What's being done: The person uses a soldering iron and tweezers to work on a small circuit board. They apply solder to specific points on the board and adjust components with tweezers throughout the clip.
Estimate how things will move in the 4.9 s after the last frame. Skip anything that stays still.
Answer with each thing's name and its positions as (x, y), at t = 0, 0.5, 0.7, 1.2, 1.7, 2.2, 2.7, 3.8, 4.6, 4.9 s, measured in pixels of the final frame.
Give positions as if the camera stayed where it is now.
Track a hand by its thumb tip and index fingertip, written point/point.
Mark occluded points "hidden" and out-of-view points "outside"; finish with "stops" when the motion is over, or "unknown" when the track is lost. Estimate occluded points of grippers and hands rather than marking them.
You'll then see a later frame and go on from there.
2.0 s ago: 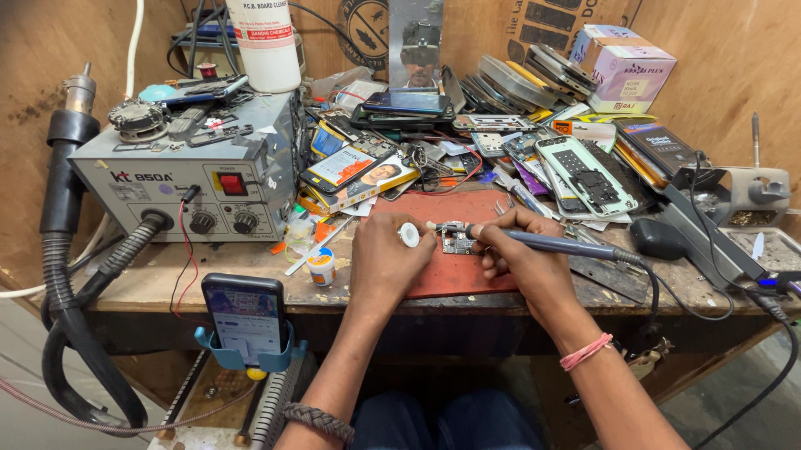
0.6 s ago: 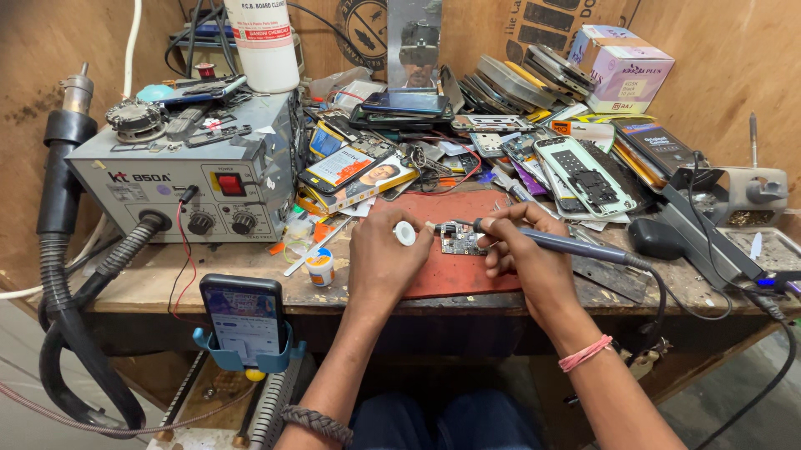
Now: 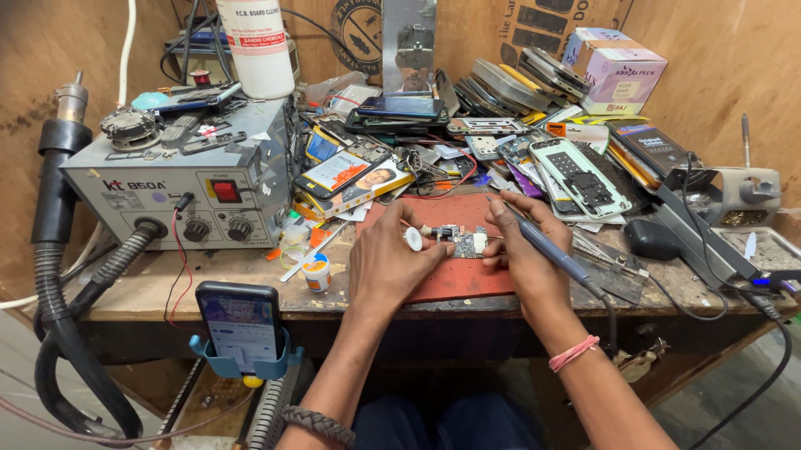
blue-handled soldering iron: (538, 239) (531, 239) (530, 240) (570, 248) (567, 241) (547, 242) (537, 238) (536, 239) (548, 230) (548, 231)
left hand: (446, 250)/(413, 234) (443, 249)/(416, 228) (443, 250)/(417, 227) (437, 240)/(414, 228) (426, 222)/(409, 223) (456, 251)/(430, 241) stops
right hand: (497, 205)/(499, 197) (491, 210)/(495, 196) (487, 217)/(493, 199) (538, 201)/(518, 196) (527, 205)/(502, 202) (490, 221)/(489, 220) (488, 217)/(484, 231) (488, 218)/(485, 232) (517, 211)/(504, 221) (521, 210)/(504, 220)

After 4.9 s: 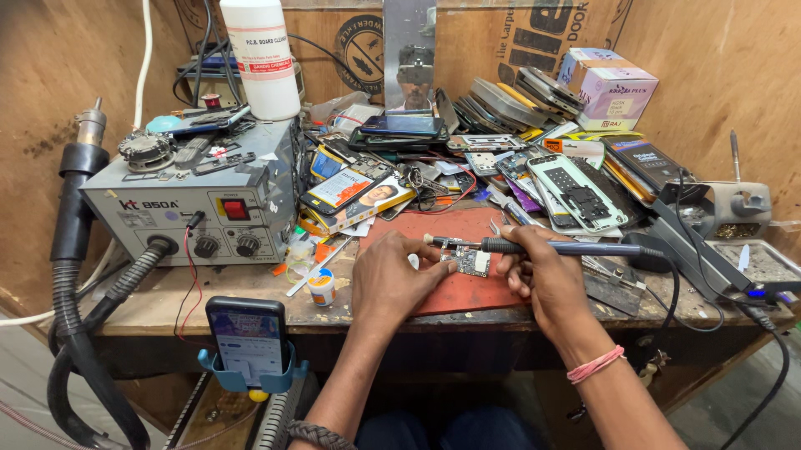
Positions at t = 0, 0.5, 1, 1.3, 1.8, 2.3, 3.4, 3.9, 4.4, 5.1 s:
blue-handled soldering iron: (546, 247) (762, 284) outside (784, 268) (778, 273) (781, 260) (745, 282) (724, 284) (780, 257) (761, 268)
right hand: (519, 227)/(503, 237) (716, 249)/(715, 236) (775, 257)/(768, 260) (754, 256)/(761, 249) (739, 259)/(750, 253) (737, 248)/(754, 246) (747, 252)/(708, 276) (732, 264)/(705, 273) (765, 260)/(759, 266) (723, 255)/(728, 246)

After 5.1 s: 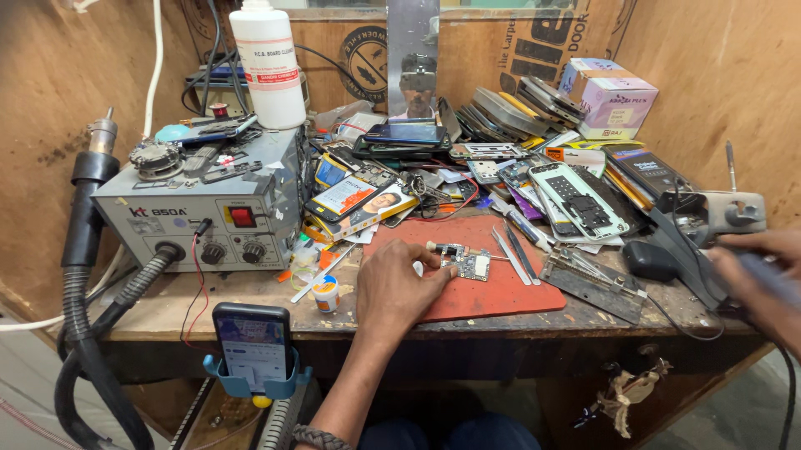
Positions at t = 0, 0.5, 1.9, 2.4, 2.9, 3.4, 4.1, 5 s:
blue-handled soldering iron: (763, 274) (772, 261) (787, 262) outside outside (796, 215) (778, 206) (775, 212)
small white spool of solder wire: (417, 267) (415, 268) (415, 268) (415, 267) (416, 268) (415, 268) (414, 265) (433, 252)
left hand: (453, 271)/(430, 269) (454, 271)/(431, 268) (454, 271)/(427, 275) (453, 270)/(428, 273) (453, 270)/(427, 276) (453, 270)/(428, 274) (450, 268)/(425, 273) (424, 271)/(436, 217)
right hand: (725, 261)/(730, 252) (738, 261)/(745, 249) (732, 250)/(737, 240) (772, 245)/(774, 251) (777, 216)/(779, 229) unknown

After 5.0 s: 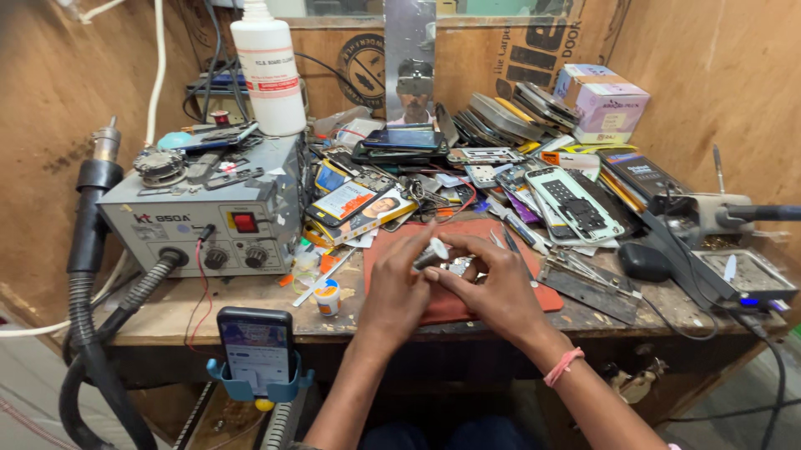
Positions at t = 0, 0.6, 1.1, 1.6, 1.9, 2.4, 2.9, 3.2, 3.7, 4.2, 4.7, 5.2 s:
small white spool of solder wire: (432, 254) (440, 263) (453, 252) (457, 246) (456, 247) (461, 257) (604, 236) (606, 246) stops
long silver tweezers: (324, 276) (324, 276) (324, 276) (324, 276) (324, 276) (324, 276) (324, 276) (324, 276) (324, 276) (329, 262) (332, 250) (335, 240)
left hand: (423, 273)/(434, 220) (440, 271)/(445, 246) (438, 259)/(439, 247) (449, 263)/(440, 259) (447, 260)/(436, 254) (443, 261)/(445, 254) (398, 249)/(411, 243) (400, 253)/(414, 249) (377, 259)/(362, 228) (382, 273)/(362, 236) (361, 258)/(361, 236) (359, 246)/(362, 244)
right hand: (432, 277)/(443, 237) (457, 266)/(454, 254) (471, 264)/(466, 246) (461, 259)/(465, 239) (459, 259)/(457, 237) (457, 274)/(458, 240) (592, 247)/(603, 216) (594, 259)/(606, 232) (522, 252)/(525, 235) (469, 276)/(471, 263) (471, 275)/(478, 263) (474, 275)/(481, 266)

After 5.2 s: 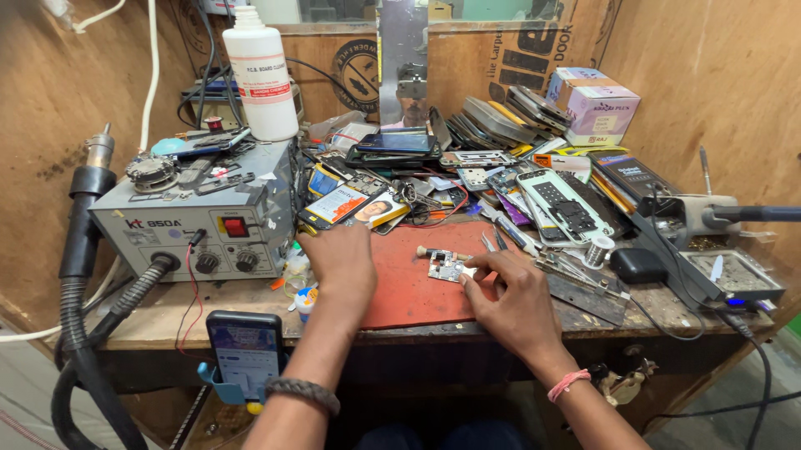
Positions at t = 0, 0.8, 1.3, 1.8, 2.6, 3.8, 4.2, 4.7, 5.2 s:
long silver tweezers: (328, 244) (364, 184) (488, 236) (533, 239) (508, 254) (506, 254) (503, 270) (505, 269) (479, 254)
left hand: (352, 250)/(355, 248) (359, 184)/(361, 177) (439, 243)/(438, 246) (452, 263)/(430, 231) (448, 279)/(435, 246) (446, 277)/(434, 254) (448, 282)/(435, 255) (447, 285)/(435, 253) (441, 275)/(428, 252)
right hand: (465, 277)/(472, 268) (466, 272)/(474, 265) (505, 243)/(489, 247) (531, 237)/(517, 240) (494, 258)/(486, 248) (496, 254)/(488, 253) (473, 272)/(469, 260) (474, 268)/(472, 264) (455, 260)/(454, 250)

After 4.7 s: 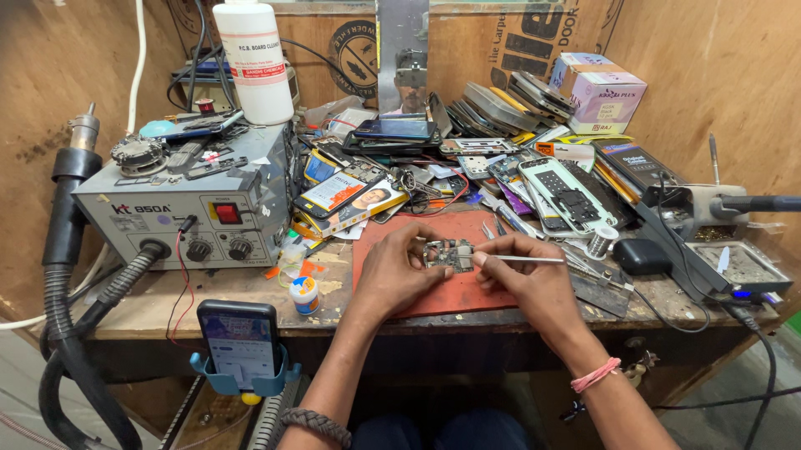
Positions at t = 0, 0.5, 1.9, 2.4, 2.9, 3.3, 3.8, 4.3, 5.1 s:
long silver tweezers: (513, 259) (486, 243) (486, 246) (485, 245) (486, 246) (487, 246) (490, 243) (488, 244) (511, 232)
left hand: (451, 274)/(438, 241) (445, 264)/(431, 241) (448, 269)/(438, 241) (447, 267)/(439, 242) (449, 269)/(439, 243) (449, 269)/(441, 241) (450, 268)/(442, 241) (450, 268)/(442, 242) (438, 259)/(444, 239)
right hand: (479, 257)/(477, 253) (460, 248)/(458, 238) (462, 250)/(457, 246) (462, 251)/(458, 246) (462, 250)/(458, 247) (463, 249)/(459, 245) (466, 248)/(461, 243) (467, 248)/(462, 244) (489, 230)/(480, 222)

